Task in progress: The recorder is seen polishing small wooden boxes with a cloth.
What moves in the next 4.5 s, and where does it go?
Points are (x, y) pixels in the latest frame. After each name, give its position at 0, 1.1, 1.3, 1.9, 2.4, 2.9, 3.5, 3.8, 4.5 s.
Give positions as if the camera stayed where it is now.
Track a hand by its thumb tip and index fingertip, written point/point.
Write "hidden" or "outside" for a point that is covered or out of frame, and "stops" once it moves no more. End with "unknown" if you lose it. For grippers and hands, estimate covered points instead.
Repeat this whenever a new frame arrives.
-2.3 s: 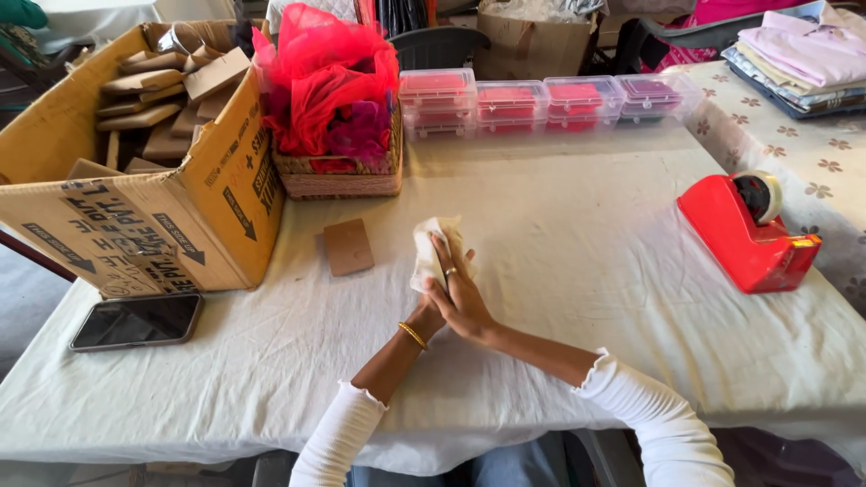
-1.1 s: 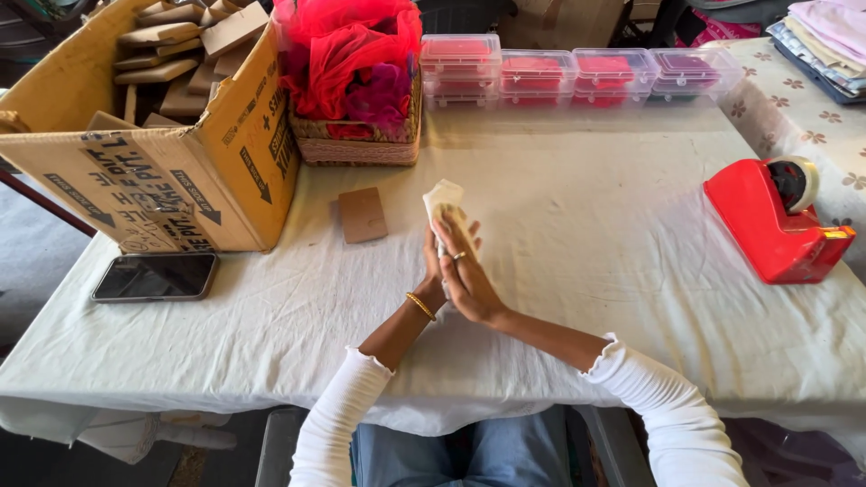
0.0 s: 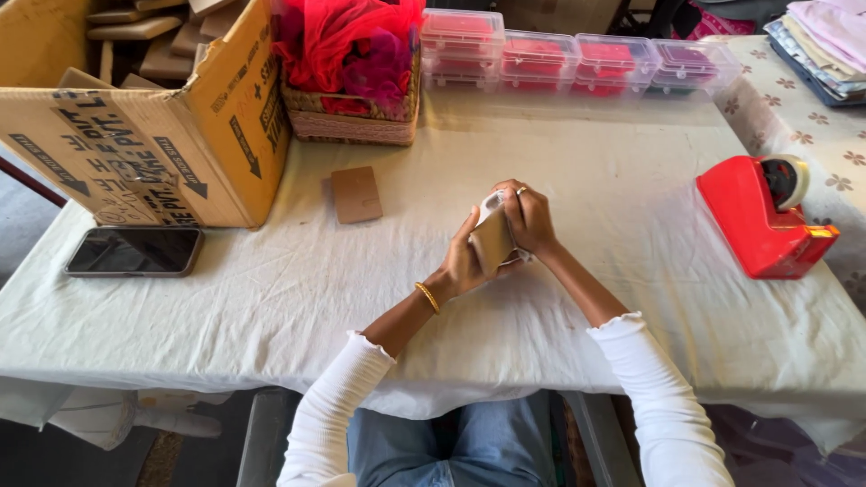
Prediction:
white polishing cloth: (494, 204) (488, 201) (459, 206) (499, 203) (456, 193) (467, 189) (480, 223) (489, 208) (455, 205)
small flat wooden box: (491, 241) (493, 253) (464, 248) (499, 252) (441, 218) (478, 236) (479, 267) (489, 257) (461, 196)
left hand: (473, 207)/(515, 221) (476, 226)/(494, 223) (447, 220)/(461, 214) (503, 240)/(501, 219) (414, 203)/(458, 195) (440, 205)/(485, 203) (459, 203)/(490, 213) (502, 213)/(517, 239) (438, 191)/(477, 181)
right hand: (509, 188)/(495, 194) (499, 195)/(500, 165) (465, 221)/(451, 193) (505, 188)/(501, 200) (451, 249)/(442, 216) (484, 199)/(474, 176) (475, 223)/(473, 216) (504, 187)/(497, 202) (446, 248)/(440, 217)

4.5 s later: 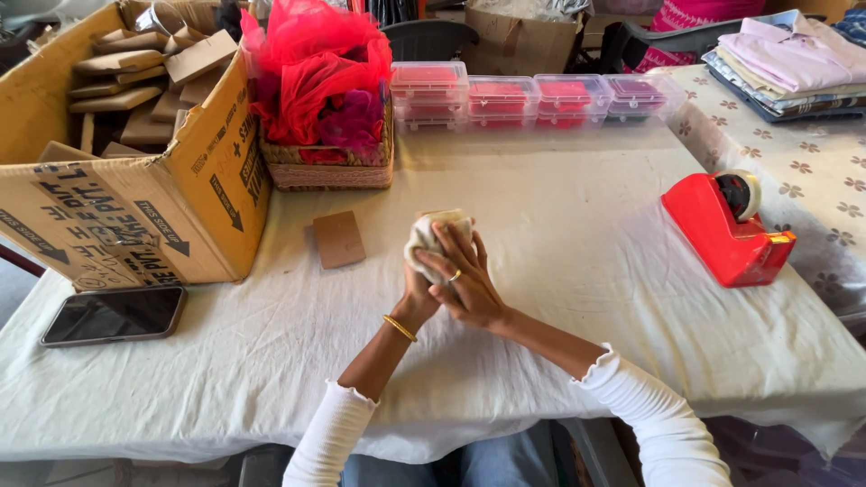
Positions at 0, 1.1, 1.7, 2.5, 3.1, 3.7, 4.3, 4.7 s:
white polishing cloth: (433, 241) (476, 203) (459, 214) (476, 209) (446, 217) (509, 232) (484, 231) (488, 195)
small flat wooden box: (440, 230) (477, 255) (460, 239) (477, 273) (437, 227) (492, 254) (467, 244) (482, 220)
left hand: (417, 227)/(454, 215) (461, 249)/(477, 233) (438, 237)/(468, 228) (466, 248)/(485, 246) (416, 233)/(445, 223) (478, 248)/(493, 239) (448, 237)/(447, 207) (490, 242)/(465, 203)
right hand: (427, 284)/(419, 254) (485, 219)/(487, 184) (454, 245)/(441, 215) (482, 220)/(473, 202) (442, 256)/(436, 222) (515, 200)/(500, 217) (519, 216)/(484, 213) (527, 182)/(502, 198)

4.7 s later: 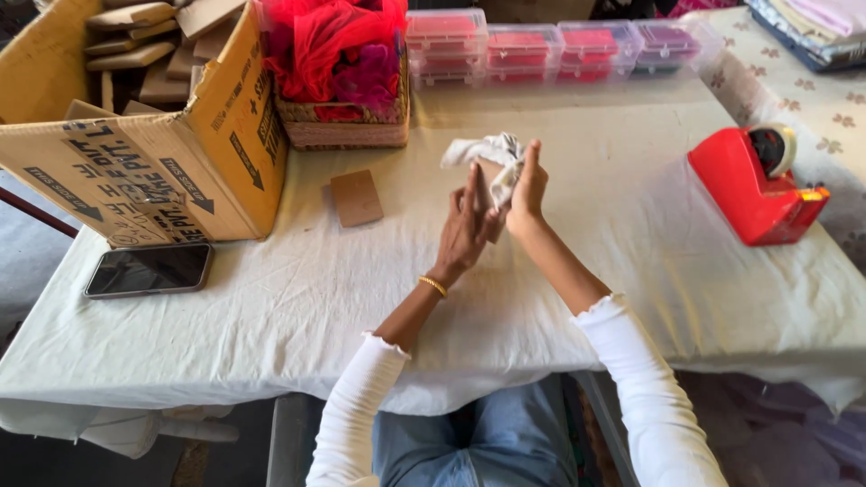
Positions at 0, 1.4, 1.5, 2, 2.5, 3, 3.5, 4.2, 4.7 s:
white polishing cloth: (495, 158) (462, 181) (479, 166) (440, 194) (444, 188) (481, 174) (446, 172) (438, 178) (500, 172)
small flat wooden box: (489, 185) (459, 216) (471, 210) (445, 174) (444, 166) (455, 219) (442, 210) (429, 166) (478, 208)
left hand: (495, 208)/(470, 167) (447, 190)/(472, 181) (459, 194)/(483, 187) (425, 192)/(451, 182) (422, 191)/(448, 181) (442, 197)/(462, 191) (420, 190)/(448, 190) (411, 187)/(435, 175) (461, 193)/(482, 198)
right hand: (536, 144)/(510, 161) (464, 193)/(459, 157) (483, 174)/(485, 143) (431, 217)/(433, 181) (437, 214)/(441, 178) (450, 200)/(458, 162) (446, 202)/(448, 165) (434, 214)/(428, 179) (505, 156)/(503, 152)

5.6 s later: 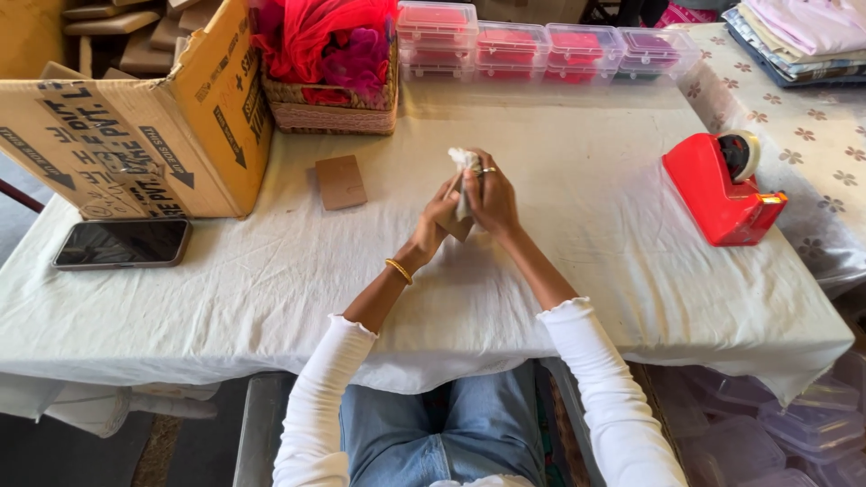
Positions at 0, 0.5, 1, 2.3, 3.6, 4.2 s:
white polishing cloth: (464, 166) (479, 147) (480, 158) (419, 198) (462, 172) (465, 185)
small flat wooden box: (457, 215) (440, 176) (462, 197) (415, 165) (445, 217) (455, 223)
left hand: (454, 191)/(463, 172) (432, 181)/(424, 166) (466, 206)/(450, 174) (399, 176)/(409, 163) (417, 190)/(445, 174) (440, 188)/(471, 187)
right hand: (470, 169)/(473, 142) (477, 169)/(491, 140) (490, 164)/(488, 146) (436, 200)/(425, 189) (457, 187)/(453, 171) (473, 176)/(474, 152)

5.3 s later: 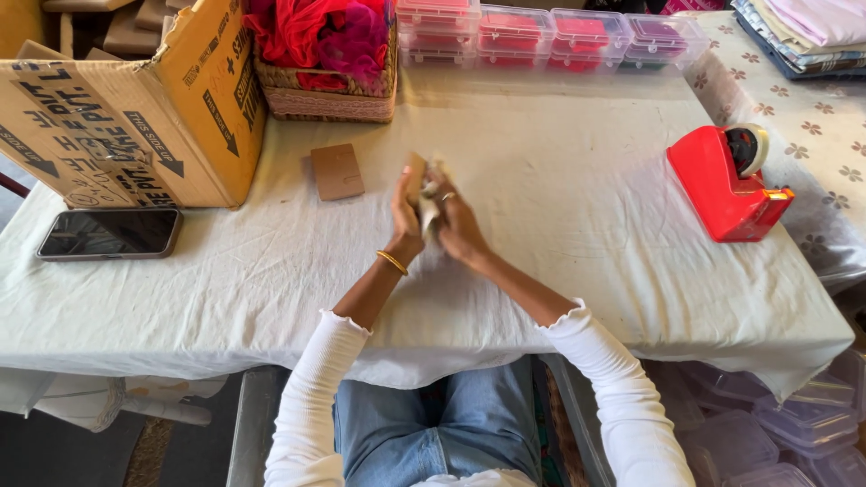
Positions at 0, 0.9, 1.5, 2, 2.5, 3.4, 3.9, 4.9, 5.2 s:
white polishing cloth: (432, 203) (423, 215) (429, 198) (460, 183) (458, 173) (432, 208) (455, 164) (438, 177) (480, 191)
small flat wooden box: (414, 177) (413, 173) (410, 165) (451, 183) (442, 189) (431, 177) (432, 211) (429, 166) (478, 231)
left hand: (406, 171)/(429, 167) (411, 181)/(413, 172) (404, 169)/(391, 156) (438, 207)/(418, 153) (423, 178)/(460, 172) (410, 182)/(438, 170) (417, 182)/(444, 190) (411, 180)/(419, 164) (477, 213)/(473, 186)
right hand: (433, 199)/(430, 165) (431, 211)/(439, 169) (434, 198)/(448, 162) (475, 171)/(467, 155) (458, 177)/(469, 140) (430, 209)/(433, 166) (428, 190)/(449, 144) (432, 213)/(430, 167) (489, 167)/(486, 157)

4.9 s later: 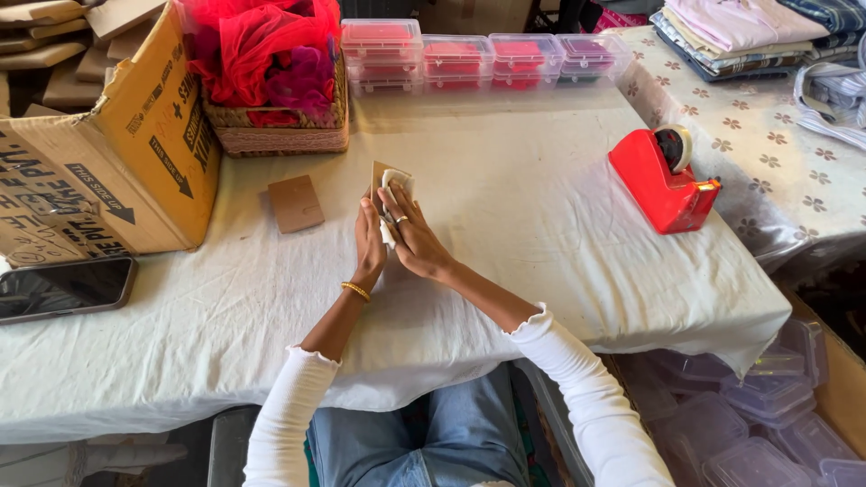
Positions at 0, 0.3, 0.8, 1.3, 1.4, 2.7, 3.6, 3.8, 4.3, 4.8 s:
white polishing cloth: (394, 193) (435, 203) (419, 197) (443, 189) (440, 188) (398, 177) (413, 196) (365, 218) (374, 220) (400, 178)
small flat wooden box: (384, 184) (436, 241) (435, 245) (441, 222) (440, 222) (405, 232) (387, 199) (366, 183) (385, 176) (418, 162)
left hand: (367, 199)/(375, 183) (433, 224)/(428, 200) (440, 240)/(430, 210) (445, 235)/(435, 213) (442, 231)/(433, 209) (391, 208)/(388, 191) (391, 207)/(363, 175) (374, 197)/(365, 176) (358, 201)/(395, 190) (383, 197)/(405, 186)
right hand: (391, 228)/(384, 185) (440, 179)/(437, 171) (428, 187)/(426, 168) (446, 168)/(437, 177) (444, 171)/(438, 172) (401, 200)/(395, 167) (422, 189)/(419, 172) (386, 223)/(385, 190) (392, 221)/(383, 194) (391, 212)/(391, 173)

